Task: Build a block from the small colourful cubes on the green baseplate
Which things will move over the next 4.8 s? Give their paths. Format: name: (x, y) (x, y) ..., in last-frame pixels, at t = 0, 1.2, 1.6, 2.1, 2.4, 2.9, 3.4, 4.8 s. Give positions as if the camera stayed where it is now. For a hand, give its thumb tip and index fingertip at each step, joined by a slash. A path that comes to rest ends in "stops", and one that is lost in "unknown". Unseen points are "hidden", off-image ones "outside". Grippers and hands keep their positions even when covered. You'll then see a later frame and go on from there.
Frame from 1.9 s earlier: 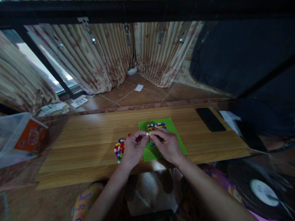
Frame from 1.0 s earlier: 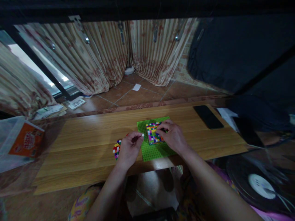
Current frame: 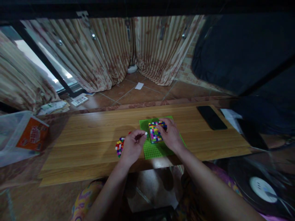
small white cube: (146, 133) (155, 129) (162, 129) (161, 129) hidden hidden hidden hidden
right hand: (158, 125)/(158, 120) (158, 129)/(154, 130) (164, 129)/(162, 130) (162, 128)/(161, 130) (163, 126)/(163, 128) (162, 125)/(164, 126) (160, 125)/(163, 126) (164, 127)/(161, 127)

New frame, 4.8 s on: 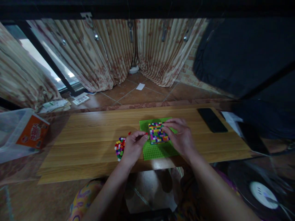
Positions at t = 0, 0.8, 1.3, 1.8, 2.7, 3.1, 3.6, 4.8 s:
small red cube: (147, 134) (146, 134) (146, 134) (146, 135) (150, 134) (150, 135) (171, 122) (162, 128)
right hand: (164, 128)/(161, 128) (164, 129)/(163, 131) (165, 129)/(163, 131) (162, 126)/(165, 126) (152, 135)/(150, 133) (151, 136)/(148, 137) (172, 124)/(169, 124) (164, 130)/(161, 128)

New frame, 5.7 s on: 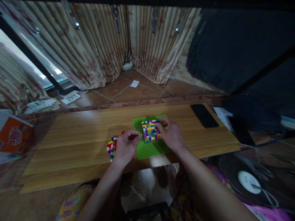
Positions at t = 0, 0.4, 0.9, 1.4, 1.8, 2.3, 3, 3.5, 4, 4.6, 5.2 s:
small green cube: (140, 135) (143, 133) (144, 132) (161, 126) (159, 126) (159, 125) hidden hidden hidden hidden hidden
pile of loose colourful cubes: (112, 147) (112, 147) (112, 147) (112, 147) (112, 147) (112, 147) (122, 148) (123, 145) (124, 139) (124, 138) (113, 142)
left hand: (142, 136)/(141, 136) (142, 135)/(142, 133) (145, 135)/(145, 131) (142, 136)/(141, 131) (142, 136)/(142, 132) (142, 136)/(141, 131) (122, 169)/(114, 137) (131, 155)/(119, 133) (129, 145)/(119, 129) (129, 144)/(125, 129) (132, 142)/(133, 131)
right hand: (158, 123)/(158, 121) (158, 124)/(157, 120) (148, 133)/(146, 133) (162, 127)/(162, 129) (159, 126)/(160, 127) (158, 127)/(160, 125) (134, 153)/(133, 155) (130, 149)/(125, 147) (137, 143)/(129, 136) (134, 143)/(127, 136) (145, 137)/(138, 135)

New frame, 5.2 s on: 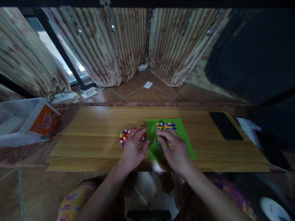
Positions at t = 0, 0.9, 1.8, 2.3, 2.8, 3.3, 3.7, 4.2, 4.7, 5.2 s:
left hand: (147, 141)/(148, 131) (158, 143)/(159, 133) (158, 148)/(161, 134) (160, 148)/(161, 134) (160, 149)/(160, 135) (160, 149)/(160, 134) (158, 149)/(160, 132) (155, 148)/(159, 133) (131, 133)/(135, 131) (131, 132)/(134, 132)
right hand: (161, 139)/(154, 135) (172, 133)/(167, 130) (162, 135)/(155, 129) (164, 134)/(158, 129) (163, 135)/(158, 132) (164, 136)/(160, 132) (163, 137)/(159, 128) (162, 139)/(158, 131) (160, 139)/(157, 134) (163, 139)/(158, 136)

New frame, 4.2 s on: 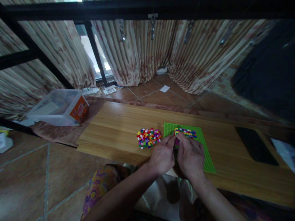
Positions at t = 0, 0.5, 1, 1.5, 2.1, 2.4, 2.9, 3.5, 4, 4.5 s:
small pink cube: hidden hidden hidden (172, 135) (180, 135) (185, 133) hidden hidden hidden hidden
left hand: (171, 151)/(178, 136) (148, 131)/(152, 130) (148, 131)/(150, 131) (170, 137)/(171, 137) (177, 140)/(177, 140) (172, 139)/(173, 138) (175, 142)/(178, 137) (175, 142)/(178, 137) (175, 143)/(178, 137) (174, 142)/(177, 135)
right hand: (181, 143)/(177, 134) (179, 143)/(176, 136) (182, 143)/(178, 139) (179, 140)/(175, 133) (183, 138)/(178, 136) (188, 136)/(184, 135) (182, 136)/(181, 137) (186, 134)/(185, 132) (182, 134)/(184, 130) (183, 134)/(184, 130)

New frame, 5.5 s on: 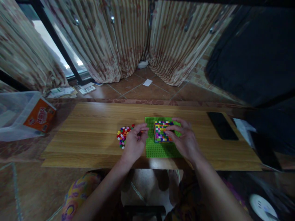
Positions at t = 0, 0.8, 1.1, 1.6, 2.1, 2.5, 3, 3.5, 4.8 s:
small red cube: hidden hidden hidden hidden hidden hidden (151, 131) (154, 134) (163, 131)
left hand: (147, 132)/(148, 126) (152, 138)/(156, 132) (153, 139)/(157, 132) (155, 140)/(159, 133) (129, 126)/(132, 122) (133, 124)/(134, 125) (152, 129)/(152, 130) (156, 132)/(156, 136) (131, 131)/(135, 130)
right hand: (167, 130)/(166, 131) (166, 129)/(166, 129) (163, 128)/(165, 126) (161, 128)/(164, 127) (170, 125)/(168, 123) (173, 124)/(170, 123) (159, 134)/(156, 131) (158, 136)/(154, 134) (165, 130)/(164, 132)

